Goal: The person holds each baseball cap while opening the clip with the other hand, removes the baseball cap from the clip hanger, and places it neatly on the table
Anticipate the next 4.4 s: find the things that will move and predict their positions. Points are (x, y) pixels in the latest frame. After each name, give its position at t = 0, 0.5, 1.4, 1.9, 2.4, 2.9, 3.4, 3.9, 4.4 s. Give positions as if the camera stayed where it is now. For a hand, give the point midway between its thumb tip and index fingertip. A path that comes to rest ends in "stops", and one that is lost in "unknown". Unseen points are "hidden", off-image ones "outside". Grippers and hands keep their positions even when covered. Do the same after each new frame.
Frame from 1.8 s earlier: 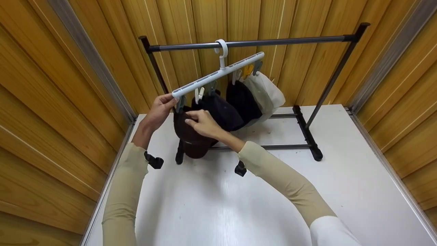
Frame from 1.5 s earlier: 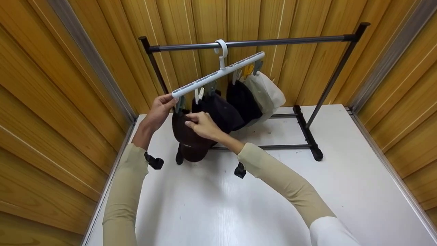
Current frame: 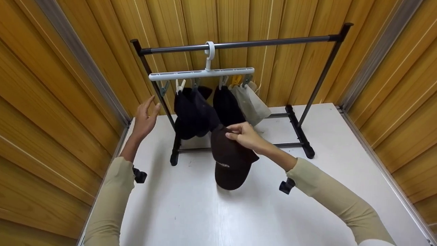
brown Colorado baseball cap: (232, 157) (262, 151) (290, 147) (299, 145) (308, 139) (312, 130) (312, 131) (312, 125) (316, 118)
left hand: (160, 103) (163, 123) (170, 139) unknown
right hand: (228, 136) (260, 128) (298, 128) (314, 130) (320, 121) (322, 113) (323, 113) (320, 105) (314, 93)

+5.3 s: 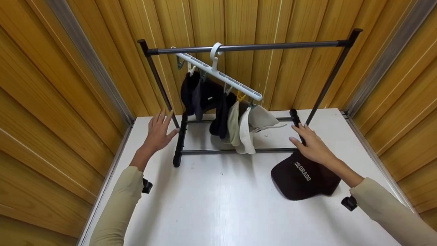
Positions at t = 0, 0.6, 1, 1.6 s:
left hand: (179, 122) (191, 94) (190, 80) (192, 74)
right hand: (295, 135) (277, 143) (272, 145) (268, 145)

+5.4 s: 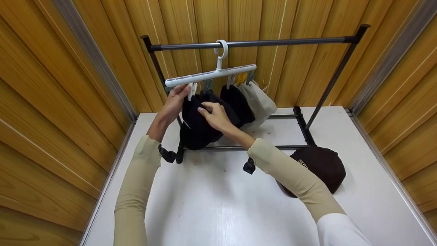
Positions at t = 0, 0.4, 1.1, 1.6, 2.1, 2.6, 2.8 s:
navy baseball cap with white R: (197, 125) (200, 129) (212, 147) (226, 150) (252, 150) (267, 152) (270, 154)
left hand: (196, 86) (194, 85) (192, 84) (189, 86) (189, 97) (184, 117) (179, 125)
right hand: (200, 109) (200, 112) (207, 127) (222, 128) (250, 127) (268, 128) (271, 132)

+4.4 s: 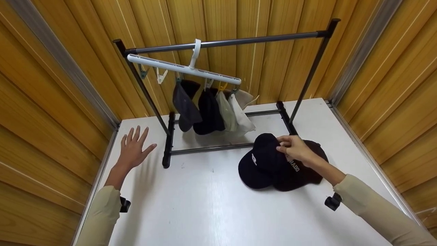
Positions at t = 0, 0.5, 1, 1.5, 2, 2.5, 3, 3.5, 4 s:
navy baseball cap with white R: (264, 162) (271, 164) (273, 166) stops
right hand: (279, 147) (290, 151) (295, 155) (299, 157) (299, 156) (303, 151) (303, 142) (287, 137) (268, 137)

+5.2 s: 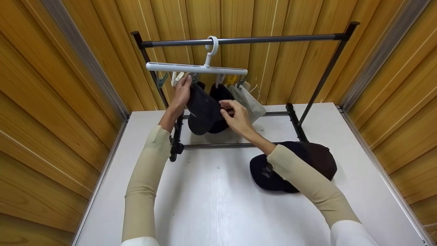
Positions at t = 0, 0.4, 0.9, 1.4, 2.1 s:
slate gray baseball cap: (203, 109) (202, 112) (203, 116) (201, 115) (209, 134)
right hand: (224, 109) (214, 100) (204, 97) (203, 98) (206, 115)

